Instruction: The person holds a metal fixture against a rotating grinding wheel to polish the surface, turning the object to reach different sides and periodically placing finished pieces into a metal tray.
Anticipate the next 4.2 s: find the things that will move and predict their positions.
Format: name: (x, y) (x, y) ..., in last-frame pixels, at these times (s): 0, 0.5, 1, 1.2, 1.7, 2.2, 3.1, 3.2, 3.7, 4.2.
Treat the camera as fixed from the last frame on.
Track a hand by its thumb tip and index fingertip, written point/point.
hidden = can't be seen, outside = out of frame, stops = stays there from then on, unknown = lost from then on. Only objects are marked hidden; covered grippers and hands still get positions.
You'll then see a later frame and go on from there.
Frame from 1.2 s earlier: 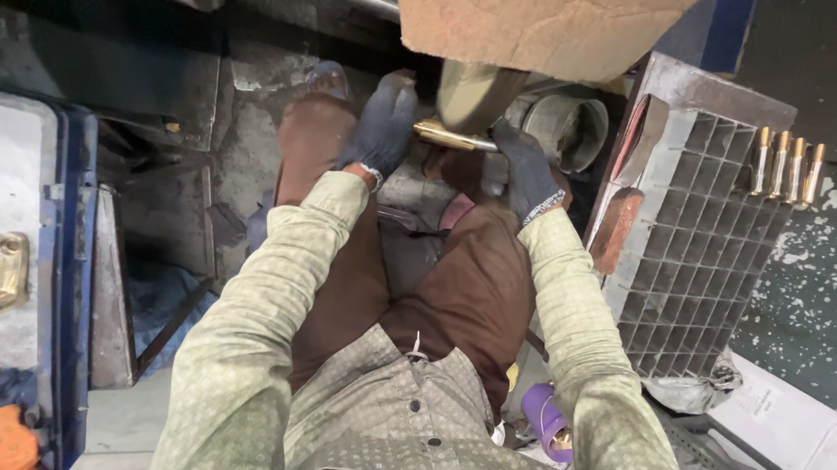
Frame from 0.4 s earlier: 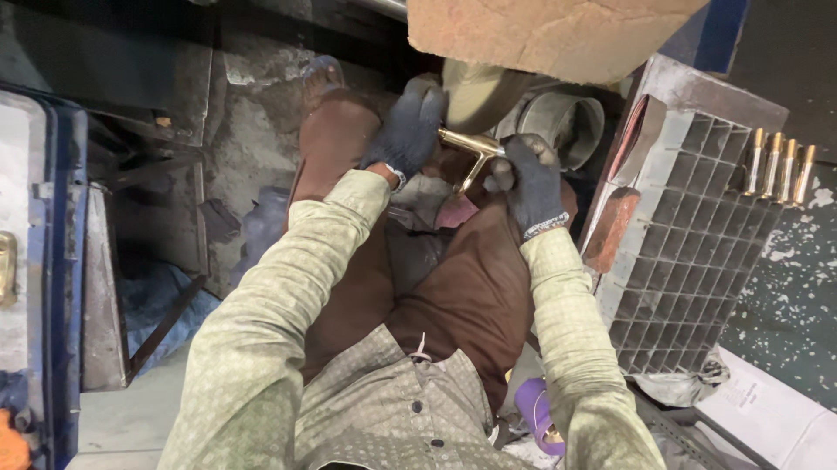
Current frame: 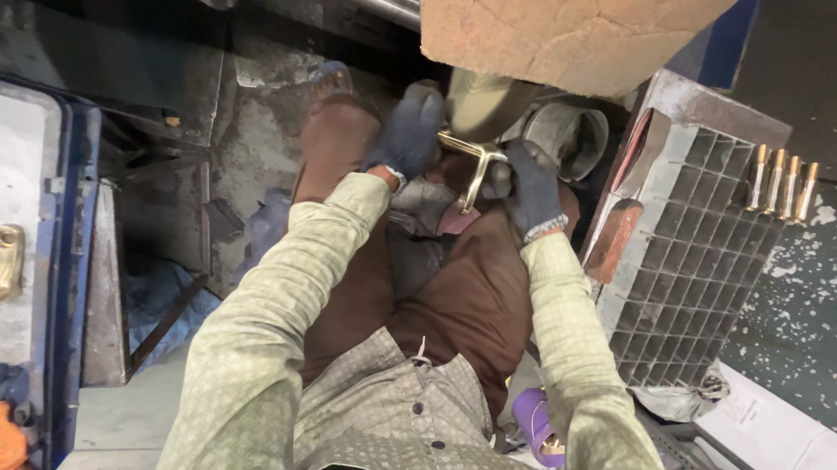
brass T-shaped fixture: (476, 154) (471, 150) (458, 141) (445, 193) (459, 155) (459, 163) (473, 253) (483, 269) (643, 227) (742, 189)
steel holding rod: (500, 157) (493, 151) (489, 146) (503, 217) (508, 170) (488, 169) (509, 280) (520, 294) (648, 233) (722, 198)
left hand: (435, 98)/(439, 96) (428, 99)/(433, 94) (424, 86)/(425, 73) (407, 146)/(415, 118) (428, 112)/(437, 95) (416, 114)/(419, 106) (445, 182)/(460, 162) (458, 194)/(473, 170) (509, 218)/(510, 180) (445, 224)/(430, 203)
right hand: (512, 141)/(505, 148) (496, 156)/(492, 151) (504, 130)/(495, 136) (494, 215)/(501, 200) (495, 174)/(500, 159) (501, 167)/(501, 165) (508, 292)/(512, 282) (525, 303)/(532, 299) (660, 296)/(629, 280) (730, 207)/(726, 204)

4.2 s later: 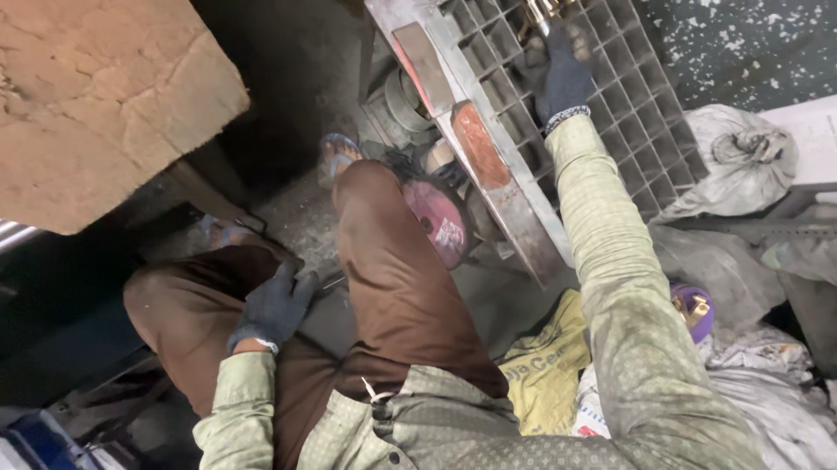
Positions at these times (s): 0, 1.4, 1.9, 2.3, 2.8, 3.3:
brass T-shaped fixture: (539, 9) (497, 44) (497, 44) hidden hidden hidden
steel holding rod: (544, 26) (503, 231) hidden hidden hidden hidden
left hand: (312, 278)/(298, 266) (280, 316)/(234, 280) outside outside outside outside/(70, 469)
right hand: (558, 27)/(555, 27) (495, 240)/(511, 231) (501, 219)/(541, 217) (420, 171)/(455, 139) (343, 208)/(355, 159) (246, 370)/(199, 313)

